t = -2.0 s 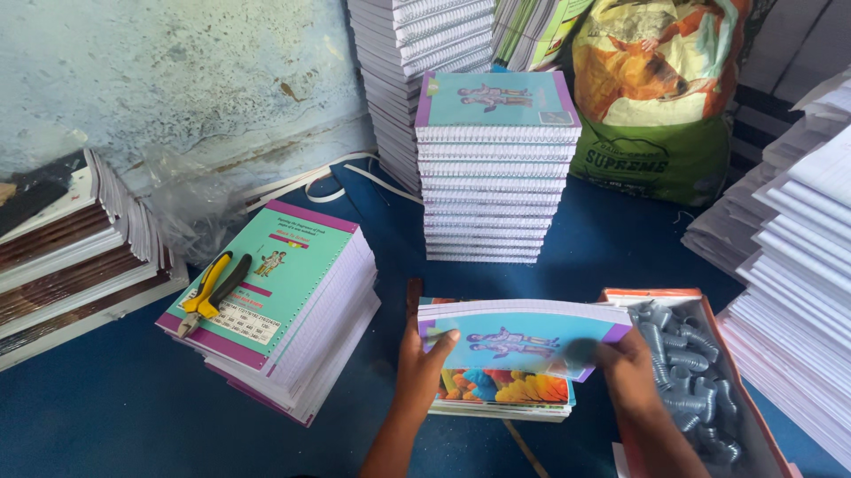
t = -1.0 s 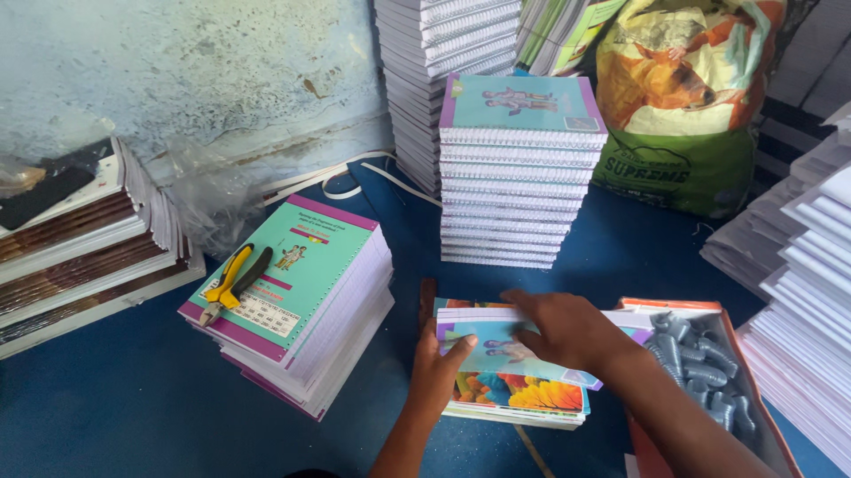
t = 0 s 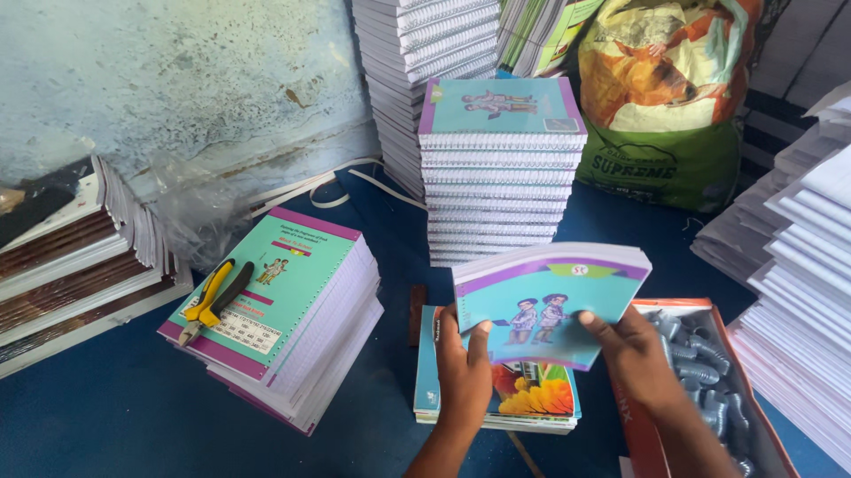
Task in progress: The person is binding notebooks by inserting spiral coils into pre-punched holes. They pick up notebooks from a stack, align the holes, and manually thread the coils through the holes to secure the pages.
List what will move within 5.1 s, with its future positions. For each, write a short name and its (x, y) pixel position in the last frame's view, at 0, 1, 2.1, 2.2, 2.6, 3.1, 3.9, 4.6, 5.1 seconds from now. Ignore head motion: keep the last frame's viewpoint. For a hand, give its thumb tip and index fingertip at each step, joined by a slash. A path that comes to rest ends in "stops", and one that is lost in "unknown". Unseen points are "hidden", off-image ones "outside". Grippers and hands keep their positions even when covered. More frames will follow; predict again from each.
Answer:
teal and purple unbound notebook: (545, 308) (542, 323) (541, 321) (536, 319) (533, 322) (536, 326) (534, 325) (522, 362) (510, 380)
left hand: (486, 326)/(475, 308) (487, 328)/(473, 312) (489, 324)/(471, 309) (486, 322)/(471, 308) (488, 325)/(468, 303) (495, 333)/(465, 300) (487, 333)/(465, 315) (484, 363)/(465, 332) (469, 383)/(459, 370)
right hand: (587, 319)/(581, 303) (571, 339)/(573, 316) (582, 331)/(585, 308) (579, 329)/(582, 305) (570, 327)/(576, 300) (566, 337)/(576, 307) (561, 339)/(570, 313) (545, 334)/(546, 310) (603, 327)/(571, 371)

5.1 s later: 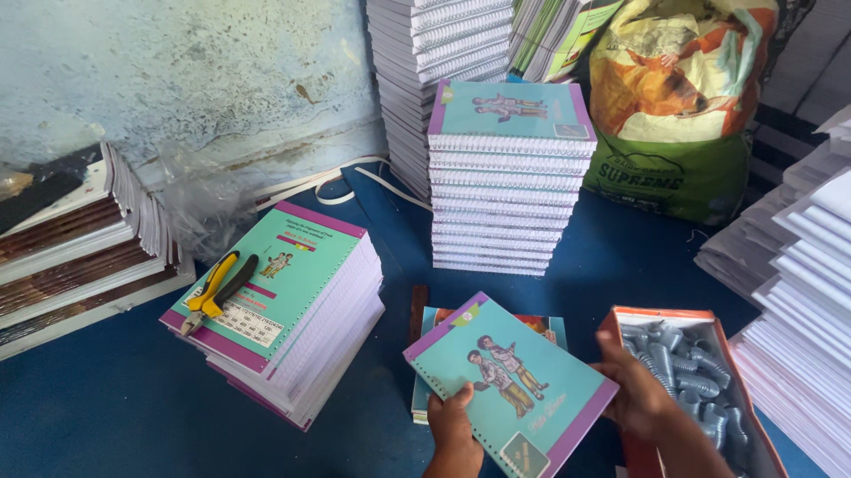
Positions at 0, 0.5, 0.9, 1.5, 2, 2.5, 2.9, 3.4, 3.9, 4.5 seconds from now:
teal and purple unbound notebook: (511, 382) (505, 372) (527, 368) (537, 334) (533, 341) (538, 341) (540, 341) (537, 340) (549, 348) (556, 301)
left hand: (470, 384)/(460, 370) (475, 378)/(459, 370) (395, 344)/(437, 358) (459, 332)/(462, 317) (453, 346)/(445, 319) (482, 301)/(472, 272) (529, 340)/(491, 289) (531, 347)/(514, 296) (556, 341)/(560, 328) (510, 295)/(504, 275)
right hand: (606, 332)/(572, 375) (562, 387)/(561, 376) (596, 377)/(590, 360) (605, 351)/(601, 334) (606, 365)/(600, 340) (599, 362)/(590, 345) (598, 360)/(590, 344) (600, 360)/(591, 347) (600, 357)/(591, 340) (566, 323)/(579, 304)

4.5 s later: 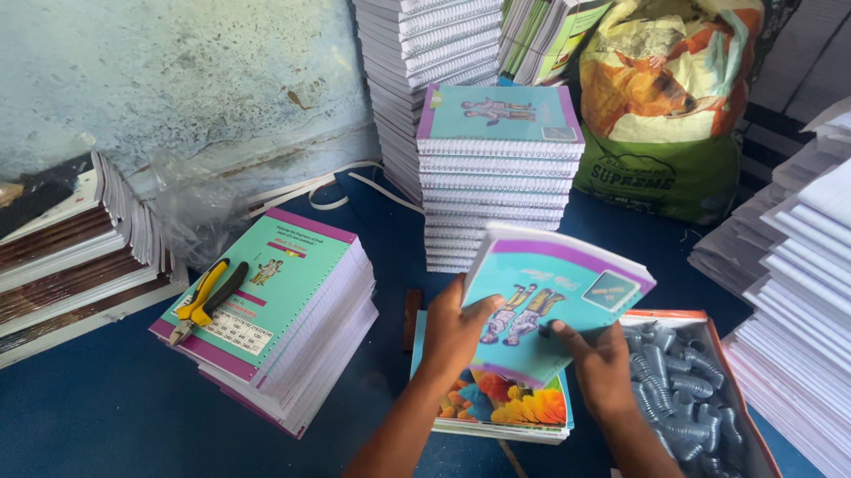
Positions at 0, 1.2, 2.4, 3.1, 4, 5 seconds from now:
teal and purple unbound notebook: (545, 305) (519, 326) (514, 324) (510, 325) (537, 325) (524, 345)
left hand: (499, 300)/(493, 280) (472, 336)/(460, 315) (477, 331)/(467, 312) (476, 332)/(465, 313) (459, 339)/(465, 328) (454, 350)/(442, 330)
right hand: (556, 328)/(570, 309) (546, 343)/(549, 320) (542, 290)/(552, 268) (532, 302)/(530, 286) (589, 293)/(582, 282) (578, 368)/(584, 336)

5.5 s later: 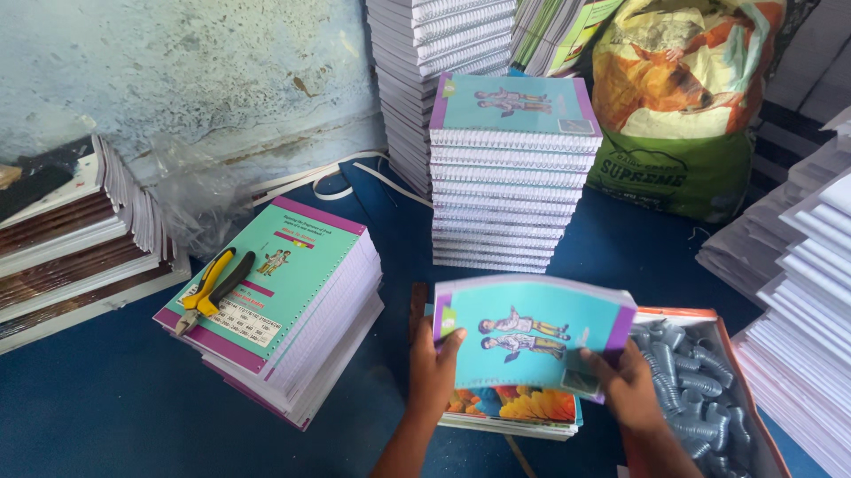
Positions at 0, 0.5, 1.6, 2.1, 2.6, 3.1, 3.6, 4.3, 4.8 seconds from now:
teal and purple unbound notebook: (529, 337) (515, 368) (517, 393) (524, 409) (523, 404) (536, 415) (524, 418) (492, 418) (492, 418)
clear plastic spiral coil: hidden hidden hidden hidden hidden hidden hidden (670, 366) (510, 386)
left hand: (463, 333)/(453, 321) (456, 351)/(448, 348) (461, 382)/(447, 359) (463, 385)/(447, 357) (464, 385)/(451, 358) (472, 381)/(449, 346) (470, 376)/(457, 349) (483, 373)/(470, 350) (519, 390)/(522, 376)
right hand: (586, 353)/(586, 337) (570, 370)/(569, 362) (567, 375)/(566, 357) (561, 373)/(565, 357) (566, 369)/(568, 355) (613, 354)/(611, 348) (700, 414)/(720, 406) (692, 381)/(717, 363) (532, 397)/(533, 370)

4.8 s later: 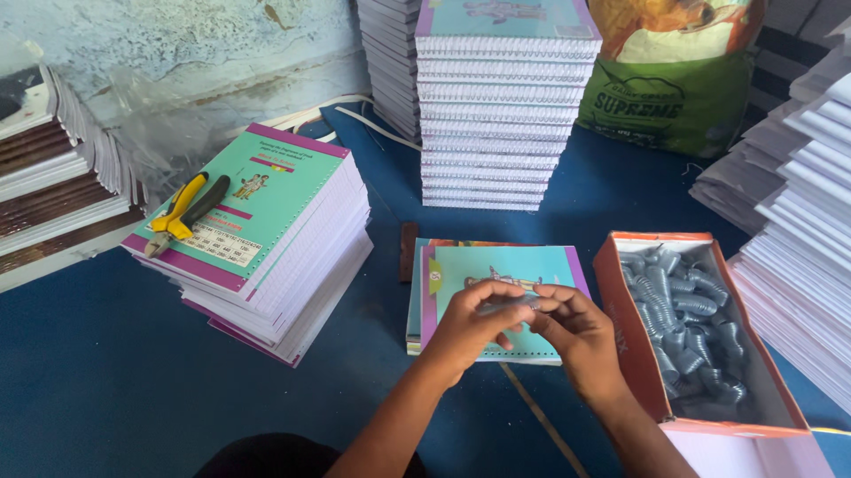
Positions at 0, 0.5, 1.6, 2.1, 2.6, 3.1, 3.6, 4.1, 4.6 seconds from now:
left hand: (523, 305)/(525, 296) (508, 297)/(514, 311) (517, 326)/(519, 301) (525, 328)/(514, 307) (526, 328)/(514, 297) (491, 317)/(498, 325) (457, 281)/(459, 288) (429, 277)/(430, 278) (504, 317)/(500, 310)
right hand: (535, 318)/(535, 292) (528, 330)/(523, 304) (538, 323)/(527, 317) (557, 315)/(546, 315) (563, 303)/(554, 310) (578, 301)/(574, 313) (622, 292)/(623, 299) (658, 284)/(666, 293) (553, 298)/(553, 287)

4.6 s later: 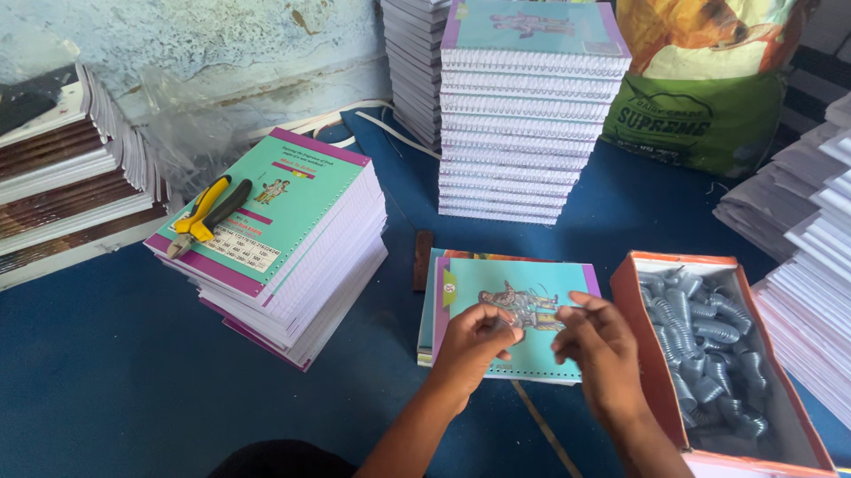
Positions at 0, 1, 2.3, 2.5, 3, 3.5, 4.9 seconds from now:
clear plastic spiral coil: (525, 309) (544, 318) (547, 316) (534, 314) (531, 325) (551, 312) (545, 310)
left hand: (519, 332)/(515, 324) (527, 339)/(521, 321) (510, 339)/(515, 334) (534, 348)/(536, 339) (537, 347)/(531, 333) (531, 341)/(524, 324) (517, 335)/(515, 330)
right hand: (570, 315)/(570, 303) (605, 307)/(593, 308) (604, 303)/(594, 303) (572, 313)/(574, 300) (536, 341)/(531, 318) (601, 307)/(589, 304) (586, 305)/(580, 310)

